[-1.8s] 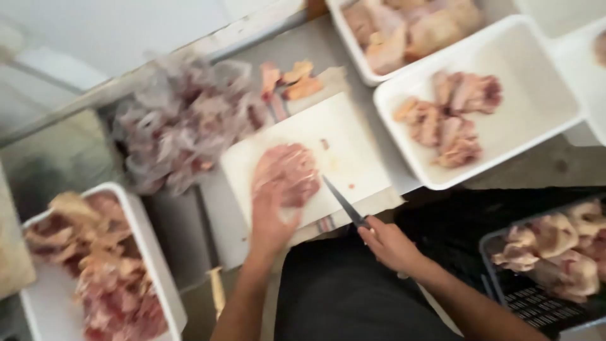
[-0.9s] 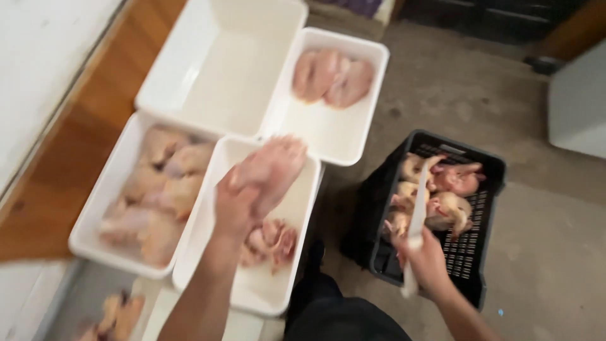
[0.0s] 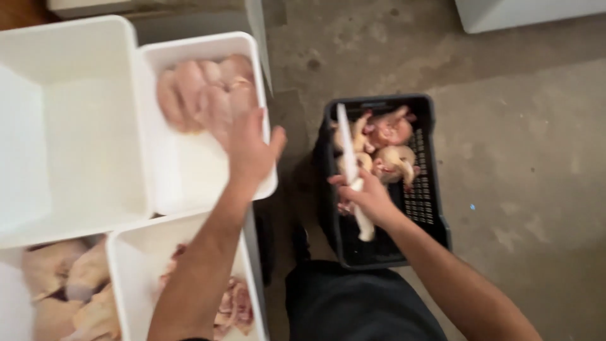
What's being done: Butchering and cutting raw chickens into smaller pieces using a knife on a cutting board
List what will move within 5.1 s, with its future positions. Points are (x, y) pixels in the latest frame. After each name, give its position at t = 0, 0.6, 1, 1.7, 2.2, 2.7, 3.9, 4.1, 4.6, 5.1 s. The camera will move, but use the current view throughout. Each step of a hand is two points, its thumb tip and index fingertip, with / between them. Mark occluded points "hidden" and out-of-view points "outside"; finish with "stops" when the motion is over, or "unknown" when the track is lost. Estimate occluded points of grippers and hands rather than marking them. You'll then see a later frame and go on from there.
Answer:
white-handled knife: (352, 175) (532, 249) (538, 253) (491, 239) outside outside outside outside outside outside
whole chicken carcass: (347, 203) (367, 198) (371, 197) (456, 278) outside outside outside outside outside outside
left hand: (276, 126)/(266, 113) (382, 213)/(386, 206) (391, 195)/(385, 200) outside outside outside outside outside outside outside
right hand: (340, 190)/(339, 178) (512, 255)/(512, 256) (522, 262)/(520, 263) (476, 225)/(477, 227) outside outside outside outside outside outside

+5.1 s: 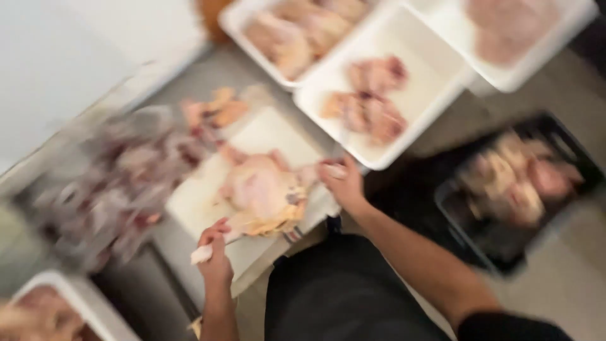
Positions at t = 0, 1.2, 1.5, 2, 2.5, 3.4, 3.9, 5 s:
white-handled knife: (338, 163) (278, 233) (288, 244) (326, 236) (292, 206) (292, 204) (348, 192) (303, 216)
whole chicken carcass: (262, 189) (250, 198) (247, 202) (254, 196) (262, 184) (244, 193) (241, 195) (247, 193)
left hand: (217, 231)/(224, 237) (239, 254)/(237, 253) (235, 262)/(235, 258) (241, 266)/(245, 256) (281, 211)/(258, 174) (224, 210)/(245, 180) (225, 223)/(217, 190) (256, 183)/(249, 186)
right hand: (319, 167)/(325, 162) (306, 256)/(276, 239) (311, 271)/(277, 252) (352, 263)/(323, 242) (288, 238)/(284, 206) (313, 204)/(292, 198) (345, 211)/(342, 207) (315, 238)/(323, 231)

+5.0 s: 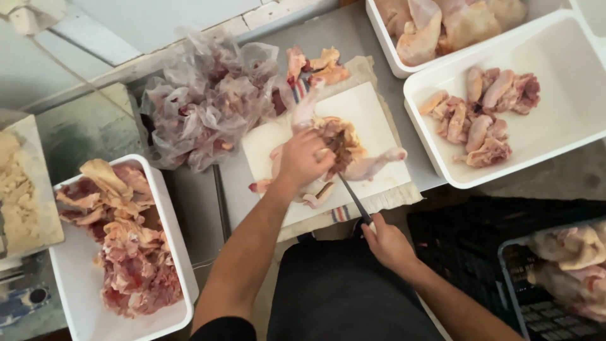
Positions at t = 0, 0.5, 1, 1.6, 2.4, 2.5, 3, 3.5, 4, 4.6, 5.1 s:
white-handled knife: (358, 204) (333, 182) (413, 195) (390, 178) (344, 143) (344, 143) (344, 143) (378, 148) (400, 152) (352, 207) (333, 201)
whole chicken carcass: (317, 159) (310, 161) (313, 165) (305, 167) (266, 172) (272, 163) (283, 167) (298, 166) (356, 147) (362, 145) (362, 145)
chicken leg quarter: hidden hidden hidden hidden hidden hidden hidden hidden hidden (262, 90) (283, 187)
chicken leg quarter: hidden hidden hidden hidden hidden hidden hidden hidden hidden (317, 160) (307, 144)
left hand: (333, 153)/(325, 154) (319, 158)/(311, 160) (318, 176)/(305, 177) (294, 179)/(264, 162) (223, 182)/(235, 171) (233, 179)/(238, 174) (277, 191)/(265, 183) (289, 175)/(276, 163) (337, 131)/(347, 109) (291, 112)/(289, 94) (293, 199)/(271, 191)
right hand: (363, 228)/(372, 226) (337, 195)/(345, 194) (409, 216)/(418, 205) (334, 150)/(332, 121) (297, 145)/(282, 161) (300, 144)/(282, 157) (323, 197)/(318, 174) (398, 172)/(391, 153) (418, 169)/(404, 152) (377, 211)/(359, 202) (354, 218)/(356, 209)

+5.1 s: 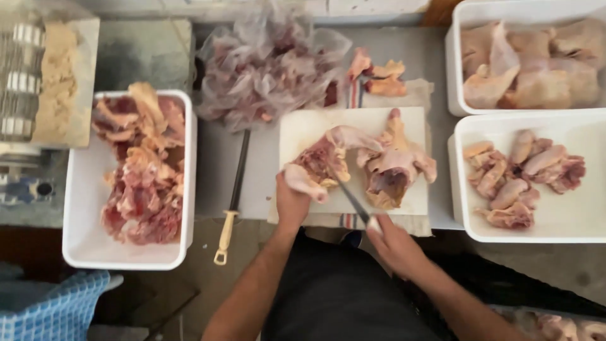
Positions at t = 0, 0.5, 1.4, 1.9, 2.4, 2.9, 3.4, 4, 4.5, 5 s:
white-handled knife: (358, 207) (316, 174) (318, 169) (320, 175) (357, 232) (316, 184) (325, 168) (348, 209) (313, 206) (337, 222)
chicken leg quarter: (308, 175) (296, 186) (284, 183) (283, 185) (276, 191) (278, 192) (279, 193) (293, 163) (289, 169) (288, 166)
chicken leg quarter: (343, 144) (347, 148) (342, 147) (340, 144) (335, 149) (335, 143) (346, 139) (352, 134) stops
left hand: (313, 190)/(295, 175) (307, 189)/(297, 167) (289, 177)/(285, 170) (290, 179)/(286, 169) (284, 182)/(278, 170) (285, 203)/(270, 176) (269, 208)/(270, 188) (307, 185)/(309, 178) (297, 193)/(296, 191) (289, 198)/(291, 195)
right hand: (368, 230)/(370, 222) (331, 194)/(346, 193) (330, 195)/(343, 189) (334, 201)/(348, 187) (372, 254)/(384, 242) (327, 208)/(342, 199) (327, 185)/(342, 182) (353, 236)/(368, 228) (328, 223)/(337, 217) (357, 246)/(367, 237)

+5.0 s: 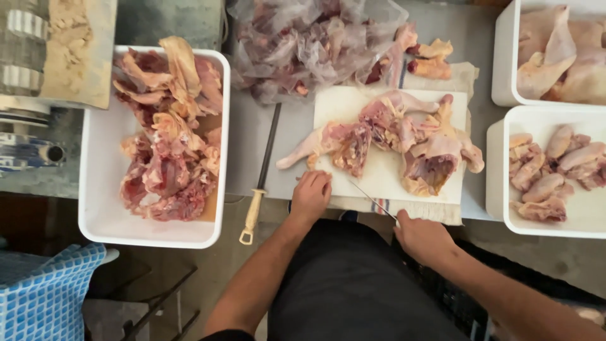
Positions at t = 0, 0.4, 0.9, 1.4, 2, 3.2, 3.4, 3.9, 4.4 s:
white-handled knife: (381, 207) (371, 200) (338, 170) (374, 200) (403, 229) outside outside (555, 209) (526, 215)
chicken leg quarter: (333, 145) (335, 143) (332, 142) (332, 144) (345, 144) outside stops
chicken leg quarter: (390, 116) (390, 116) (390, 116) (390, 116) (390, 116) (390, 116) (390, 116) (396, 123) (381, 124)
scrap of chicken fat: hidden hidden (308, 165) (229, 165) hidden hidden hidden hidden hidden
left hand: (327, 178)/(329, 176) (314, 163)/(311, 158) (315, 166)/(315, 170) (229, 175)/(233, 162) (313, 165)/(303, 157) outside (537, 65)/(526, 55) (422, 103)/(416, 95) (396, 90)/(395, 92)
right hand: (395, 231)/(405, 223) (380, 223)/(391, 218) (355, 185)/(357, 176) (385, 226)/(396, 218) (401, 251)/(415, 250) (604, 286)/(598, 283) (596, 266)/(590, 262) (551, 235)/(548, 225) (515, 234)/(516, 230)

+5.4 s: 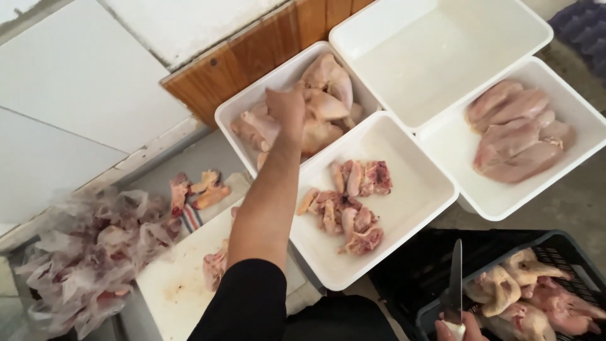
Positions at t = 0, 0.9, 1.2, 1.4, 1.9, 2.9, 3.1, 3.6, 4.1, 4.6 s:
white-handled knife: (454, 298) (337, 294) outside outside (258, 326) (247, 292) (265, 300) (258, 291) (293, 302) (206, 307)
whole chicken carcass: (218, 265) (240, 273) (222, 286) (204, 295) (215, 291) (191, 294) (193, 296) (201, 290) (179, 306) (164, 327)
left hand: (294, 88)/(294, 94) (228, 251)/(231, 251) (204, 308)/(202, 311) (193, 317)/(183, 312) (212, 309)/(209, 284) (191, 317)/(191, 317) (189, 317)/(189, 315) (199, 313)/(199, 309) (183, 303)/(155, 275) (161, 308)/(141, 298)
right hand: (437, 320)/(441, 316) (335, 327)/(340, 316) outside outside outside/(284, 333) (261, 292)/(265, 290) (275, 307)/(280, 303) (276, 294)/(276, 294) (301, 330)/(312, 316) (194, 323)/(206, 314)

